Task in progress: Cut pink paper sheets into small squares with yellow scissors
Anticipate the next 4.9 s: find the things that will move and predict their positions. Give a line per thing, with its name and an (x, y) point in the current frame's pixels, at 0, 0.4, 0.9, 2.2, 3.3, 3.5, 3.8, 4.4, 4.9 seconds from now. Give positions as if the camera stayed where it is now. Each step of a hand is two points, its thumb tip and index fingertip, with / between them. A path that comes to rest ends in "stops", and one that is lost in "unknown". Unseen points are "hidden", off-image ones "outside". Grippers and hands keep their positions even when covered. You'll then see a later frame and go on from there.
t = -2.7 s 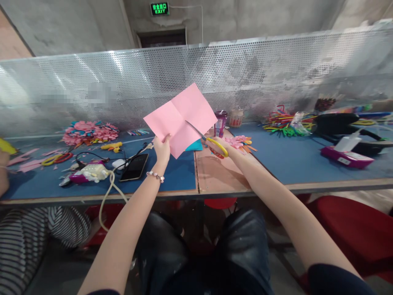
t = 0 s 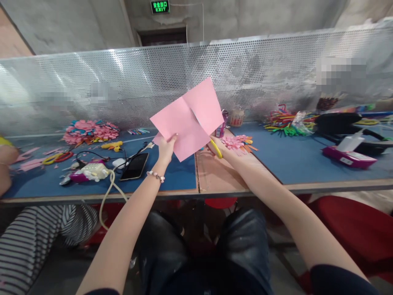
yellow and red handled scissors: (212, 144) (215, 147) (218, 151) (226, 147) stops
large pink paper sheet: (187, 120) (186, 120) (193, 142) (201, 155) (201, 153) (201, 153) (200, 149) (200, 154) (200, 154)
left hand: (177, 134)/(174, 132) (178, 135)/(175, 132) (168, 134)/(175, 139) (188, 136)/(189, 137) (188, 135)/(190, 136) (189, 135)/(190, 136) stops

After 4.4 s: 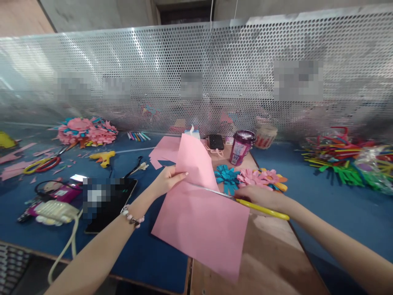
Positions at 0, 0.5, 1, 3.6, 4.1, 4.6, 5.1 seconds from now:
large pink paper sheet: (200, 213) (200, 213) (201, 216) (199, 218) (207, 219) (212, 225) (213, 226)
left hand: (187, 174)/(191, 171) (187, 171)/(192, 170) (189, 172)/(187, 180) (188, 172)/(192, 172) (191, 174)/(197, 176) (192, 173)/(200, 174) (190, 170)/(200, 172)
right hand: (240, 200)/(243, 208) (239, 202)/(243, 210) (241, 204)/(244, 212) (235, 203)/(237, 211) (232, 207)/(235, 211) (232, 208)/(233, 212) (231, 210)/(229, 212)

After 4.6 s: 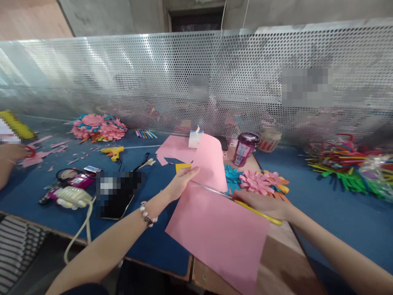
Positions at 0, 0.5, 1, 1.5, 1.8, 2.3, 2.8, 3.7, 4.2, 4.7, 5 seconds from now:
large pink paper sheet: (215, 217) (217, 217) (218, 217) (217, 216) (218, 212) (219, 211) (222, 208) (223, 211) (223, 211) (220, 213) (220, 214)
left hand: (199, 169)/(206, 171) (197, 165)/(206, 168) (195, 164)/(204, 164) (193, 161)/(204, 160) (192, 158)/(207, 161) (196, 162)/(205, 162) (196, 162)/(207, 161) (197, 162)/(210, 163) (200, 166)/(209, 166) stops
right hand: (234, 204)/(235, 208) (233, 205)/(231, 208) (234, 204)/(233, 209) (232, 202)/(231, 209) (234, 203)/(233, 208) (238, 204)/(233, 209) (243, 200)/(237, 206) (243, 201)/(237, 207) unknown

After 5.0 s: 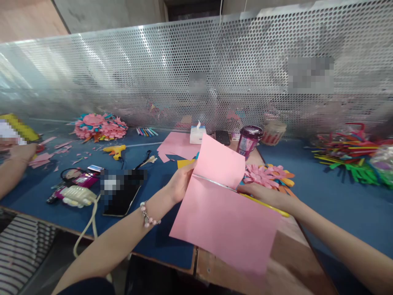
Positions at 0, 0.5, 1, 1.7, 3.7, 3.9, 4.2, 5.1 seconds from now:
yellow and red handled scissors: (248, 197) (248, 196) (247, 197) (247, 196) (234, 194) (234, 194) (233, 195) (229, 195)
large pink paper sheet: (223, 209) (223, 210) (222, 211) (222, 212) (216, 232) (214, 242) (214, 242) (194, 129)
small pink paper rectangle: hidden hidden hidden hidden (216, 158) (202, 155) (171, 147) (120, 147)
left hand: (201, 163)/(211, 163) (200, 164)/(209, 163) (201, 164)/(210, 163) (200, 164)/(209, 163) (199, 162)/(202, 163) (185, 155)/(186, 152) (151, 151)/(154, 146) (106, 172)/(106, 163)
right hand: (238, 200)/(232, 202) (237, 198)/(230, 201) (239, 198)/(240, 205) (239, 197)/(240, 204) (233, 194)/(235, 199) (231, 194)/(236, 196) (233, 196)/(236, 191) (233, 150)/(221, 128)

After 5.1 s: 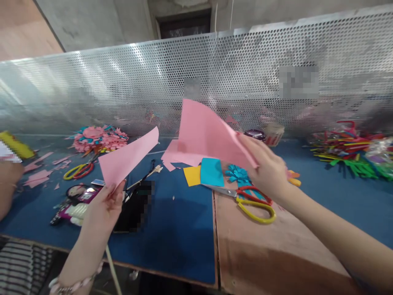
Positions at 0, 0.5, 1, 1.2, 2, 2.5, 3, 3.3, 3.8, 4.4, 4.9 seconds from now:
large pink paper sheet: (209, 138) (196, 161) stops
small pink paper rectangle: (128, 159) (154, 154) (206, 159) (217, 170) (220, 183) (224, 181) (218, 202) (213, 215) (212, 201) (212, 197) (211, 197)
left hand: (115, 186)/(115, 177) (136, 178)/(134, 174) (187, 168)/(185, 162) (202, 176)/(203, 162) (215, 190)/(216, 185) (210, 186)/(212, 184) (209, 190)/(215, 186) (207, 198)/(215, 197) (201, 190)/(206, 183) (196, 185)/(202, 180) (196, 185)/(202, 180)
right hand: (246, 155)/(233, 136) (205, 169)/(194, 163) (236, 154)/(223, 157) (236, 163)/(227, 156) (221, 184)/(221, 172) (223, 185)/(225, 177) (228, 182)/(228, 166) (221, 200)/(214, 193) (226, 189)/(223, 186) (226, 186)/(225, 184) (226, 186)/(227, 184)

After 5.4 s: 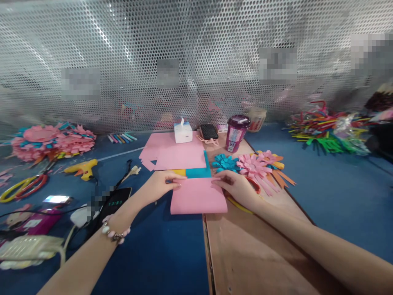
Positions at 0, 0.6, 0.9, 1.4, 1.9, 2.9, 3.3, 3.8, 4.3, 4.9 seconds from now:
small pink paper rectangle: (198, 197) (198, 196) (198, 198) (188, 214) (188, 213) (186, 218) (182, 218) (187, 217) (186, 216) (192, 218)
left hand: (181, 185)/(187, 179) (180, 186)/(186, 179) (179, 187)/(185, 181) (172, 199)/(180, 197) (171, 197)/(176, 202) (176, 199)/(185, 201) (182, 205)/(184, 202) (180, 218)/(182, 204) (180, 215)/(182, 204) (180, 214)/(182, 205)
right hand: (214, 181)/(214, 179) (214, 181)/(214, 180) (214, 182)/(214, 182) (208, 196)/(208, 199) (205, 195)/(205, 199) (195, 202)/(193, 200) (204, 231)/(192, 226) (209, 242)/(191, 237) (195, 258)/(176, 246) (179, 286)/(175, 246)

